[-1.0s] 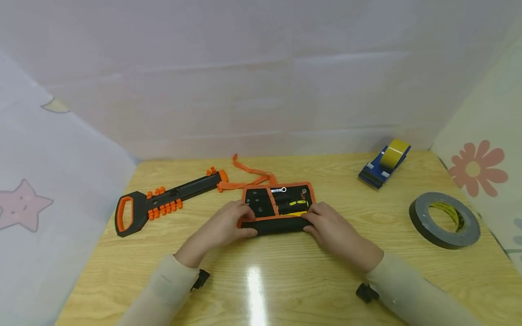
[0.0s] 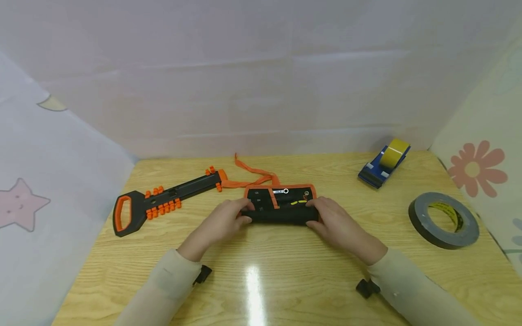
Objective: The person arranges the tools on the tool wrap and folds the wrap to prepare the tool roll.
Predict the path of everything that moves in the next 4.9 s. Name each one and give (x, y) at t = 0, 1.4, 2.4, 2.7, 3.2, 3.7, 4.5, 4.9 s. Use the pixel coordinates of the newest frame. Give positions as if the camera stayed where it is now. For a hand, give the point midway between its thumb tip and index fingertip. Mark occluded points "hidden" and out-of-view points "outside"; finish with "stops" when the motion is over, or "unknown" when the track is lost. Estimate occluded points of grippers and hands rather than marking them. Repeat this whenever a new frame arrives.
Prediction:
black and orange tool wrap: (281, 206) (278, 202) (278, 197) (278, 196) (277, 194) (279, 192) (283, 186) (285, 182)
left hand: (247, 215) (246, 202) (246, 200) (246, 201) (247, 197) (247, 189) (256, 179) (263, 177)
right hand: (300, 215) (298, 200) (291, 190) (292, 186) (291, 192) (293, 190) (296, 186) (298, 181)

